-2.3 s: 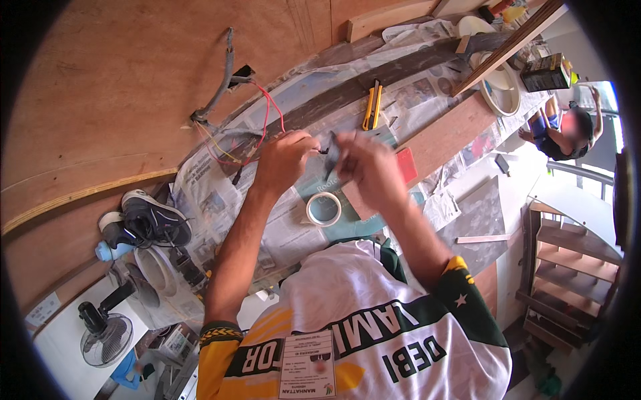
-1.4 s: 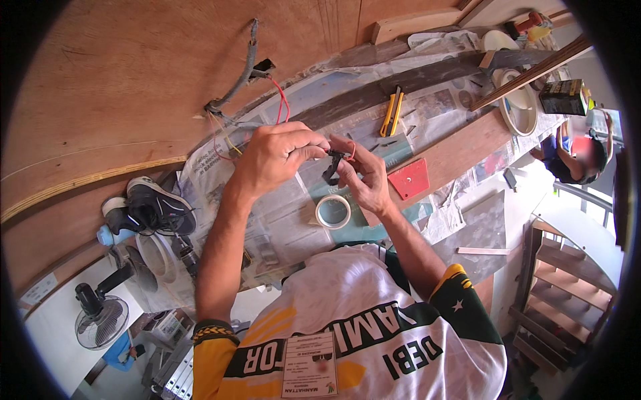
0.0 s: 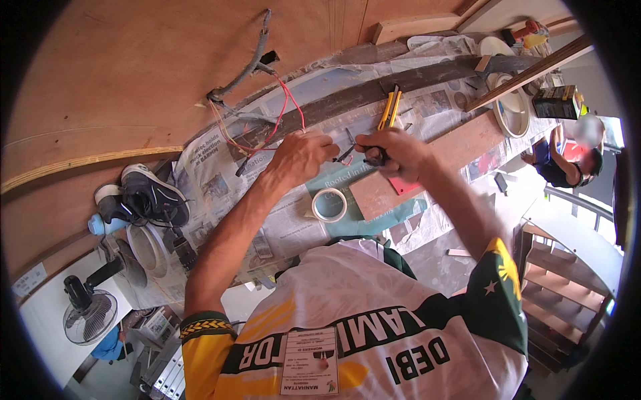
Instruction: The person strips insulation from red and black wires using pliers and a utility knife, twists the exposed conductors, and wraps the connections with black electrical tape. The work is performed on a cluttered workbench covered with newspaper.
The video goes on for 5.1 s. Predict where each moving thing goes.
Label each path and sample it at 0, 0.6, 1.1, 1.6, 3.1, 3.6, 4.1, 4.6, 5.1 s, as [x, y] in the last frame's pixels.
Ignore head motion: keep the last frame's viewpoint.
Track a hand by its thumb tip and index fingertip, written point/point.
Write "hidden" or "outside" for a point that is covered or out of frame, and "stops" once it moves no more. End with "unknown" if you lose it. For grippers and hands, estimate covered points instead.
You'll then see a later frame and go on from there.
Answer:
black electrical tape strip: [367, 154] [369, 139] [343, 145] [341, 185] [334, 148] [331, 136] [341, 143] [330, 172] [349, 181]
red wire: [301, 116] [297, 115] [297, 103] [300, 111] [292, 102] [290, 93] [291, 99] [296, 101] [303, 111]
left hand: [323, 154]/[326, 155] [318, 162]/[321, 160] [331, 146]/[332, 137] [329, 147]/[339, 141] [321, 151]/[321, 142] [326, 139]/[318, 132] [331, 144]/[327, 135] [324, 136]/[334, 131] [328, 141]/[342, 137]
right hand: [357, 133]/[359, 149] [359, 112]/[377, 126] [343, 150]/[342, 129] [343, 189]/[330, 203] [335, 149]/[333, 128] [328, 158]/[324, 151] [328, 146]/[333, 123] [316, 189]/[309, 194] [347, 196]/[331, 204]

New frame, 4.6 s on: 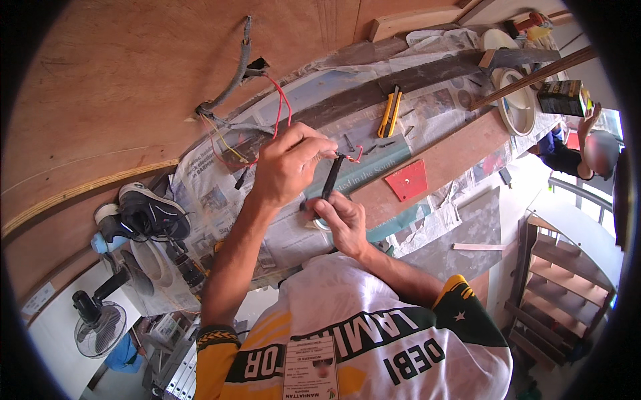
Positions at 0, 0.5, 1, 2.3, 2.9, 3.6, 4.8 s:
black electrical tape strip: [330, 184] [353, 201] [351, 194] [364, 146] [374, 145] [421, 152] [421, 161]
red wire: [289, 112] [298, 120] [300, 121] [297, 123] [287, 121] [297, 115] [298, 116]
left hand: [322, 149]/[332, 144] [326, 150]/[341, 146] [343, 145]/[338, 148] [320, 159]/[328, 156] [315, 180]/[320, 167] [322, 161]/[331, 153] [320, 150]/[326, 141]
right hand: [315, 204]/[308, 207] [347, 213]/[331, 219] [342, 202]/[327, 208] [373, 103]/[364, 125] [367, 125]/[375, 160] [434, 165]/[433, 147] [434, 158]/[440, 147]

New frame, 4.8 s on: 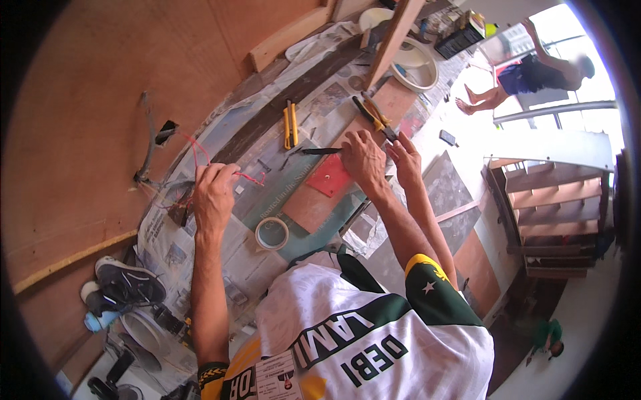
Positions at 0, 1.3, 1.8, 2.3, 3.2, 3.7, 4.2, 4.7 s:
red wire: [207, 156] [206, 145] [195, 141] [206, 142] [196, 141] [195, 143] stops
yellow and black pliers: [378, 119] [347, 130] [310, 99] [310, 178] [305, 153] [309, 182] [290, 180] [288, 185]
left hand: [235, 178]/[236, 168] [238, 178]/[236, 168] [237, 173]/[233, 163] [247, 164]/[245, 158] [245, 138]/[242, 140] [233, 155]/[234, 150] stops
right hand: [346, 146]/[348, 134] [327, 165]/[316, 136] [329, 124]/[307, 134] [316, 204]/[313, 193] [324, 169]/[322, 157] [321, 201]/[314, 206] [306, 201]/[302, 206] [302, 202]/[296, 211]

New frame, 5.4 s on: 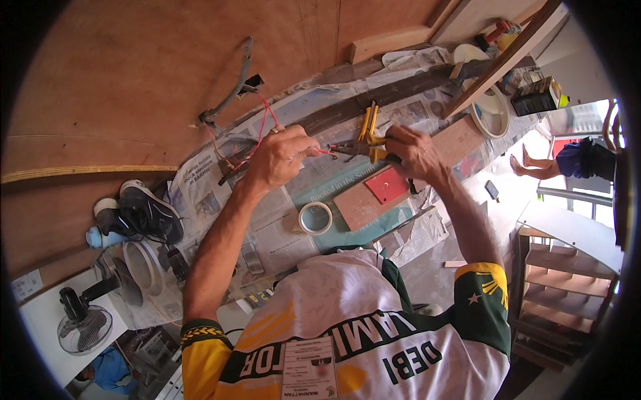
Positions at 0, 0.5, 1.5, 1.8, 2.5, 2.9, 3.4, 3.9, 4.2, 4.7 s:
black electrical tape strip: [412, 184] [412, 184] [412, 184] [412, 184] [412, 184] [412, 184] [412, 184] [386, 160] [377, 157] [381, 154]
red wire: [275, 120] [286, 118] [313, 119] [308, 116] stops
red wire: [222, 158] [222, 158] [222, 158] [222, 158] [230, 188] [231, 188] [228, 195] stops
yellow and black pliers: [367, 148] [371, 149] [370, 138] [375, 143] [361, 196] [412, 157] [425, 134] stops
left hand: [308, 152]/[315, 147] [329, 137]/[328, 133] [314, 162]/[317, 152] [315, 182]/[325, 170] [305, 186]/[308, 183] [299, 193]/[301, 186] [300, 197]/[298, 189] [289, 196]/[285, 190] [296, 195]/[293, 188] [296, 186]/[298, 179]
right hand: [389, 157]/[389, 150] [405, 158]/[408, 155] [401, 153]/[401, 140] [401, 157]/[404, 144] [386, 203]/[385, 190] [412, 169]/[412, 159] [425, 145]/[437, 141] [386, 156]/[391, 149] stops

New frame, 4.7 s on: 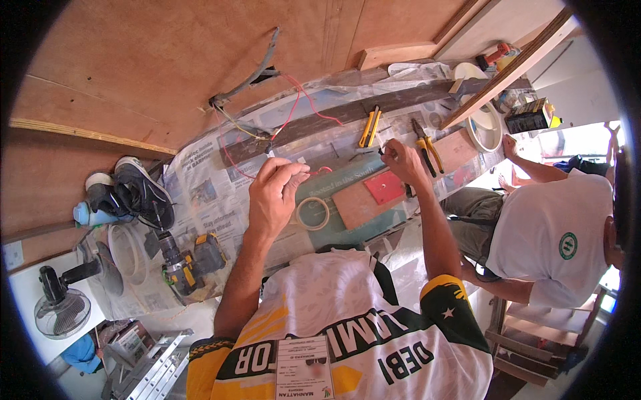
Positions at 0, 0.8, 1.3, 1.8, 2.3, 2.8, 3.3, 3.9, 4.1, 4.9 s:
black electrical tape strip: [384, 154] [318, 165] [317, 161] [318, 160] [324, 170] [324, 159] [324, 156] [332, 192] [333, 188] [323, 173]
red wire: [238, 170] [237, 170] [240, 170] [239, 167] [243, 163] [243, 166] [244, 169] [234, 168] [229, 166] [226, 166]
left hand: [303, 174]/[306, 167] [303, 170]/[309, 157] [306, 164]/[308, 151] [304, 162]/[309, 151] [309, 164]/[309, 162] [316, 173]/[311, 172] [318, 182]/[315, 178] [299, 168]/[302, 161] stops
right hand: [383, 162]/[387, 155] [321, 167]/[339, 171] [321, 170]/[342, 174] [321, 164]/[342, 171] [320, 169]/[324, 160] [324, 152]/[321, 143] [326, 149]/[317, 142] [363, 217]/[351, 208] [369, 220]/[361, 211] [329, 176]/[330, 191]

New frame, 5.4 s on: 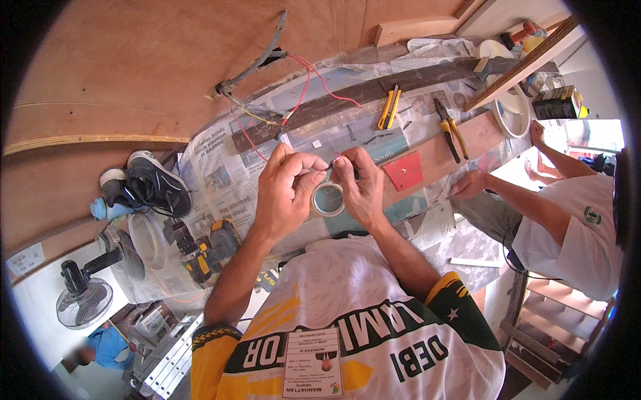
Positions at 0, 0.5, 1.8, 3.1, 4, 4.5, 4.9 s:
black electrical tape strip: [332, 168] [326, 163] [337, 179] [347, 165] [329, 167] [339, 179] [354, 184]
red wire: [256, 152] [256, 154] [251, 157] [251, 163] [245, 161] [250, 158] [270, 154]
left hand: [323, 172]/[319, 168] [326, 178]/[319, 177] [319, 182]/[316, 178] [318, 176]/[319, 167] [308, 177]/[318, 165] [318, 179]/[326, 170] [336, 175]/[335, 170]
right hand: [337, 157]/[336, 164] [329, 158]/[315, 149] [351, 169]/[347, 171] [354, 192]/[361, 180] [335, 164]/[323, 159] [344, 180]/[345, 188] [362, 192]/[368, 198]

